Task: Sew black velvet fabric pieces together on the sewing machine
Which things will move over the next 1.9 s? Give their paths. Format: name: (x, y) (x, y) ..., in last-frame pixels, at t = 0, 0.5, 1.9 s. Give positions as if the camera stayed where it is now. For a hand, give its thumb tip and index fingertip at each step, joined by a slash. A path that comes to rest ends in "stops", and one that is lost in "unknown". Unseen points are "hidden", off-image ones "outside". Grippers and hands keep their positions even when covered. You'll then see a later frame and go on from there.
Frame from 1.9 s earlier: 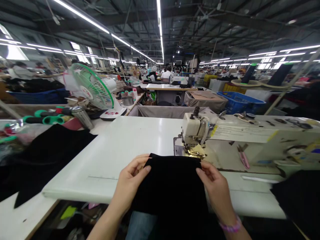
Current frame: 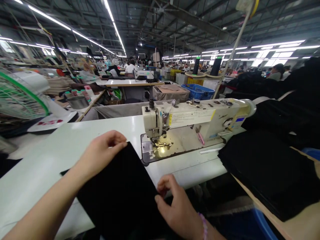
black velvet fabric piece: (119, 195) (133, 187) (132, 157)
left hand: (129, 147)/(125, 147) (149, 148)/(149, 148) (153, 174)/(160, 170)
right hand: (161, 196)/(159, 188) (166, 196)/(158, 196) (162, 172)/(155, 170)

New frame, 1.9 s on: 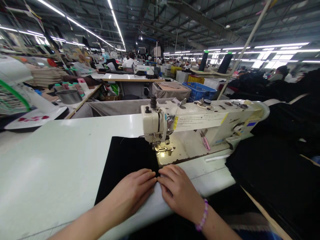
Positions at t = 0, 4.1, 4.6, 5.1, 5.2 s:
black velvet fabric piece: hidden (142, 239) hidden (133, 224) (132, 209)
left hand: (153, 188)/(161, 183) (95, 180)/(93, 193) unknown
right hand: (164, 185)/(156, 182) (195, 192)/(175, 172) unknown

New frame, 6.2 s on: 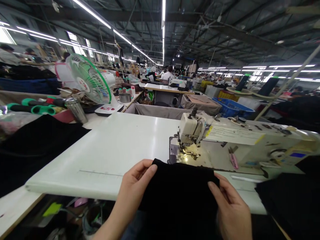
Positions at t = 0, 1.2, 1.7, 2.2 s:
black velvet fabric piece: (179, 200) (184, 199) (188, 196) (159, 177)
left hand: (156, 167)/(157, 168) (160, 168)/(152, 164) unknown
right hand: (209, 183)/(209, 179) (224, 184)/(223, 179) (223, 177)/(222, 175) (190, 211)/(188, 209)

